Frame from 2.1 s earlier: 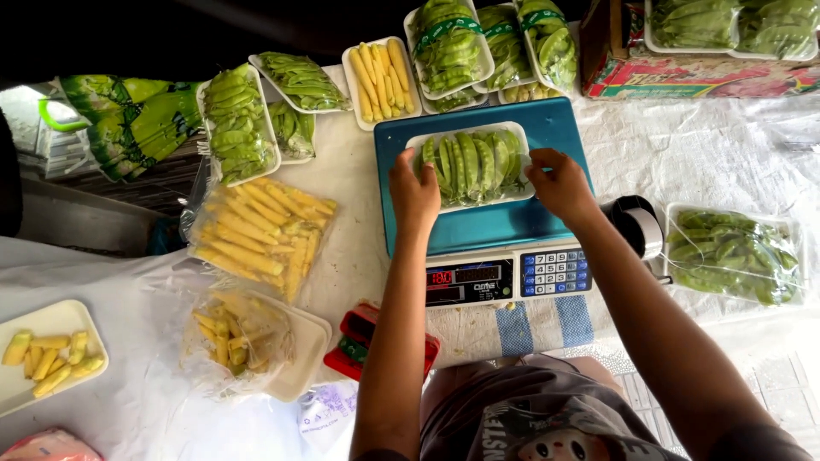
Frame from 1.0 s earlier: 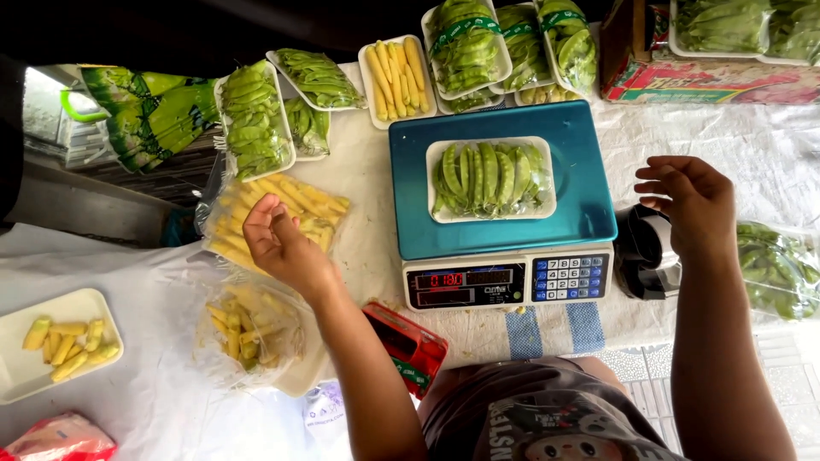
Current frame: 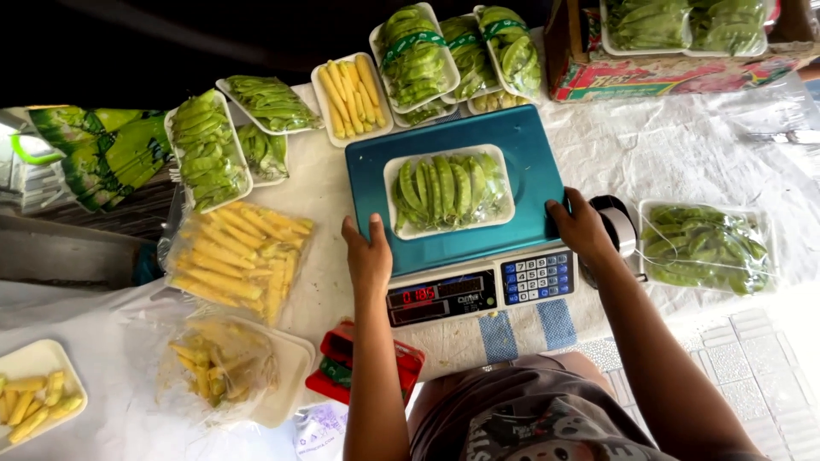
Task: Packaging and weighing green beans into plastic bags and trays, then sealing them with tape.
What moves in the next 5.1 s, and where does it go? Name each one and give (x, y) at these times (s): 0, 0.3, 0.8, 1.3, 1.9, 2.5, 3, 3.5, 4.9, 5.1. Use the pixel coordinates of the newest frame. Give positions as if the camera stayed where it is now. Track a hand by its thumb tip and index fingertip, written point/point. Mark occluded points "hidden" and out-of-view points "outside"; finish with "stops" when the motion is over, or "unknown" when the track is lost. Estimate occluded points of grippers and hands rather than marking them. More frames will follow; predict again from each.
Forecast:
plastic-wrapped tray of neatly lined green pods: (448, 191) (448, 191) (448, 191) (448, 191) (448, 191) (453, 180) (463, 179) (467, 189) (462, 198) (462, 198)
left hand: (370, 213)/(346, 217) (378, 224)/(352, 227) (337, 225)/(318, 220) (308, 242)/(293, 230) (368, 227)/(358, 214) (396, 220)/(373, 182) (405, 218)/(380, 179) (408, 226)/(397, 197) (354, 214)/(349, 199) (390, 216)/(383, 202)
right hand: (547, 200)/(557, 191) (551, 205)/(560, 196) (564, 197)/(573, 182) (564, 199)/(558, 188) (546, 205)/(539, 197) (536, 196)/(521, 175) (553, 192)/(537, 166) (543, 191)/(532, 172) (542, 189)/(535, 174) (530, 193)/(526, 180)

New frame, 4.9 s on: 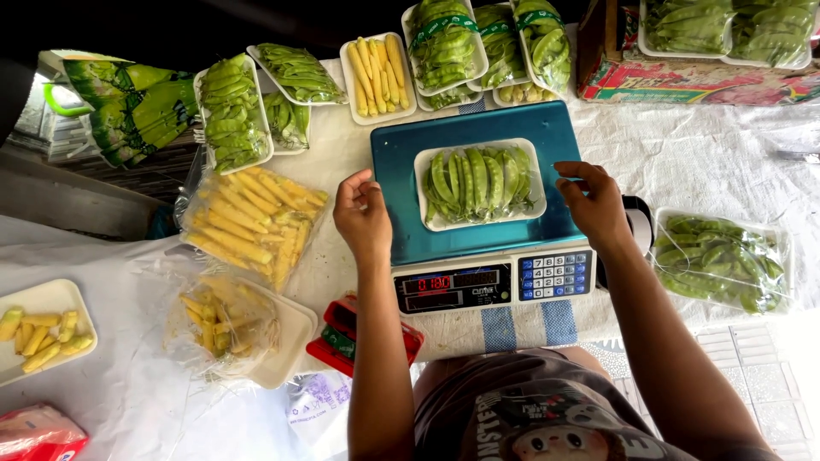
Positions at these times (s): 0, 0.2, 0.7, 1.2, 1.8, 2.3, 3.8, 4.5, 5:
plastic-wrapped tray of neatly lined green pods: (480, 184) (480, 184) (508, 189) (594, 308) (670, 356) (677, 360) (649, 429) (753, 460) outside
left hand: (372, 188)/(369, 172) (407, 195)/(401, 180) (444, 214)/(434, 185) (486, 289)/(472, 311) (555, 364)/(539, 391) (572, 397)/(566, 428) (657, 407)/(646, 400) outside outside
right hand: (562, 182)/(557, 167) (550, 186)/(547, 173) (554, 210)/(560, 173) (659, 348)/(696, 313) (772, 397)/(799, 376) (726, 347)/(755, 357) (736, 415)/(646, 367) outside/(652, 450) outside

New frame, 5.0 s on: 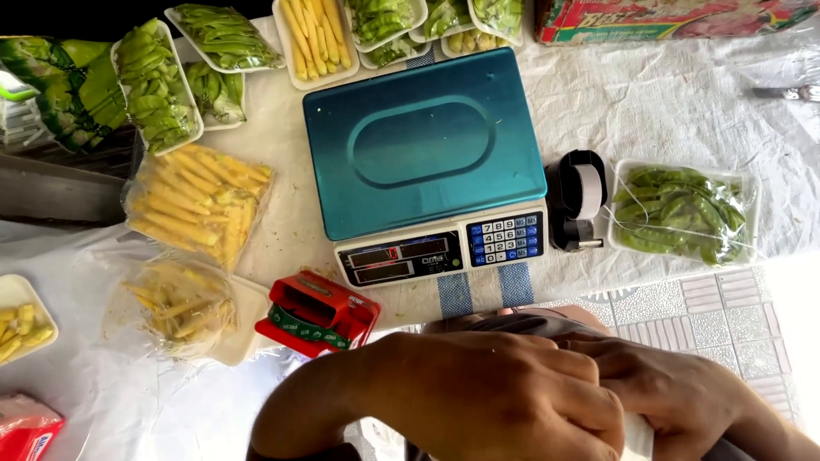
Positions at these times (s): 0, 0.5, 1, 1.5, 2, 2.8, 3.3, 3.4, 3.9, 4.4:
plastic-wrapped tray of neatly lined green pods: (633, 439) (621, 447) (561, 424) (527, 374) (528, 356) (534, 372) (558, 358) (564, 362) (581, 364) (549, 318)
left hand: outside outside (546, 451)/(554, 415) (520, 378)/(520, 350) (498, 344)/(501, 341) (455, 334)/(472, 303) (490, 259)/(487, 268) (502, 267)/(519, 237) (538, 352)/(537, 343) (522, 286)/(509, 266)
right hand: (625, 458)/(567, 445) outside/(583, 447) (620, 459)/(541, 404) (577, 415)/(508, 349) (568, 391)/(502, 331) (579, 428)/(514, 331) (651, 383)/(574, 349) (658, 388)/(572, 345) (650, 371)/(575, 335) (610, 324)/(536, 315)

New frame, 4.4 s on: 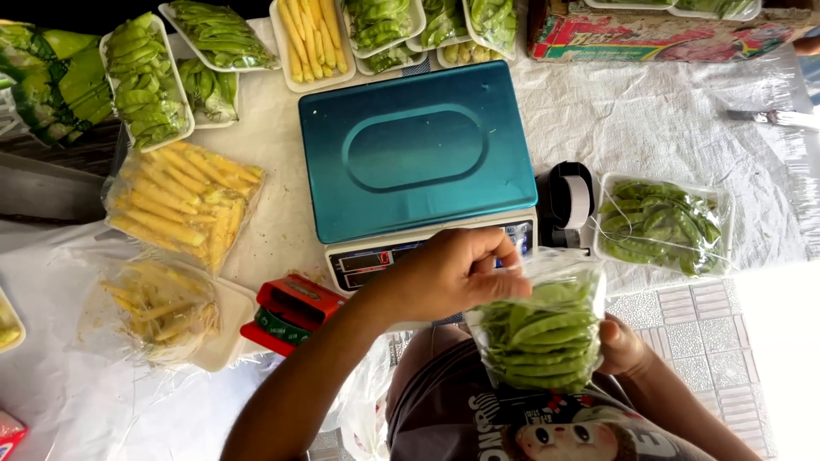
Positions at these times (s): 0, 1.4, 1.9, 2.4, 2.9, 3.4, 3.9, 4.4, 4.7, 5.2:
plastic-wrapped tray of neatly lined green pods: (541, 327) (483, 240) (449, 182) stops
bagged tray of loosely piled green pods: (664, 225) (664, 225) (664, 225) (664, 225) (662, 222) (675, 232) (666, 233) (663, 230) (676, 231) (679, 231)
small bunch of loose green pods: hidden hidden hidden hidden hidden hidden hidden (698, 266) (720, 275) (717, 276)
left hand: (521, 293)/(507, 273) (440, 167)/(439, 178) (366, 158)/(375, 165) (438, 179)/(438, 159) (656, 243)/(644, 211) (673, 219)/(667, 192) (670, 222)/(670, 195) (670, 220)/(670, 194) (672, 219)/(671, 193) (677, 224)/(680, 192)
right hand: (601, 333)/(528, 323) (499, 202)/(482, 225) (465, 119)/(469, 124) (715, 251)/(714, 239) (700, 262)/(706, 260) (713, 276)/(704, 262) (671, 279)/(693, 258) (685, 264)/(692, 254) (716, 277)/(714, 271) (722, 265)/(718, 266)

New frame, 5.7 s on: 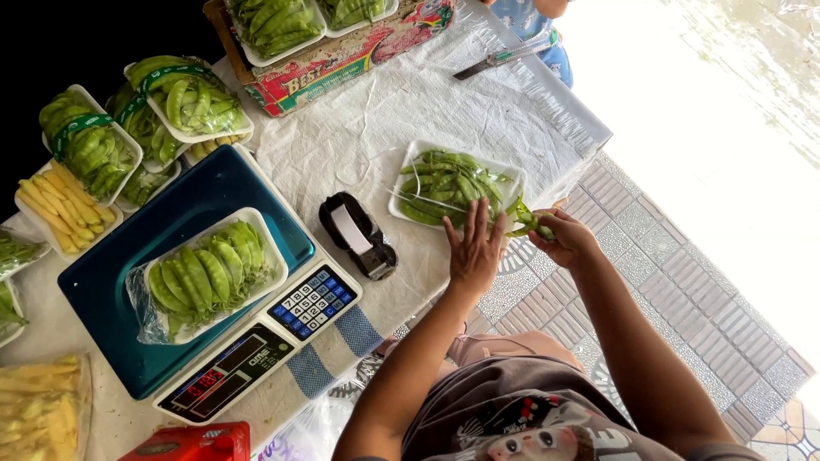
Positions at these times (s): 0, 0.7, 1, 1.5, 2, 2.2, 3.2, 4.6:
bagged tray of loosely piled green pods: (459, 191) (447, 183) (437, 191) stops
small bunch of loose green pods: (528, 222) (530, 195) (470, 196) (305, 276) (171, 366) (150, 360) (108, 343) (131, 332)
single green pod: hidden (488, 196) (433, 204) (291, 334) (108, 401) (105, 389) (79, 382) (103, 362)
left hand: (497, 245)/(501, 211) (495, 195)/(489, 188) (444, 200)/(448, 197) (291, 323)/(300, 313) (130, 396)/(132, 377) (136, 386)/(138, 367) (97, 365)/(114, 349) (124, 345)/(128, 340)
right hand: (533, 215)/(534, 212) (535, 189)/(536, 183) (475, 186)/(474, 184) (308, 266)/(297, 264) (183, 355)/(184, 343) (148, 362)/(149, 349) (135, 289)/(131, 283) (136, 323)/(132, 320)

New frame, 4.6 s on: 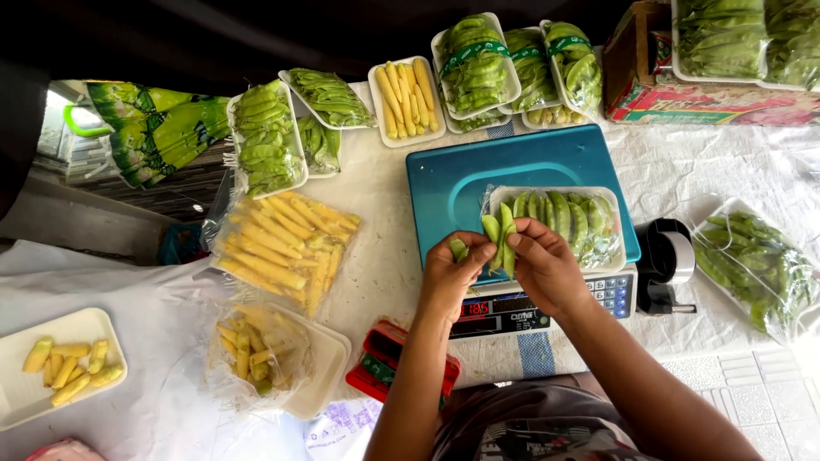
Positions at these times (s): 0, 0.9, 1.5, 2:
small bunch of loose green pods: (500, 239) (487, 246) (433, 235) (437, 217)
single green pod: (457, 250) (450, 259) (404, 253) (415, 235)
left hand: (491, 247)/(486, 244) (475, 245)/(477, 242) (441, 245)/(434, 238) (446, 225)/(440, 220)
right hand: (511, 235)/(509, 230) (492, 247)/(494, 236) (488, 200)/(468, 201) (484, 209)/(484, 220)

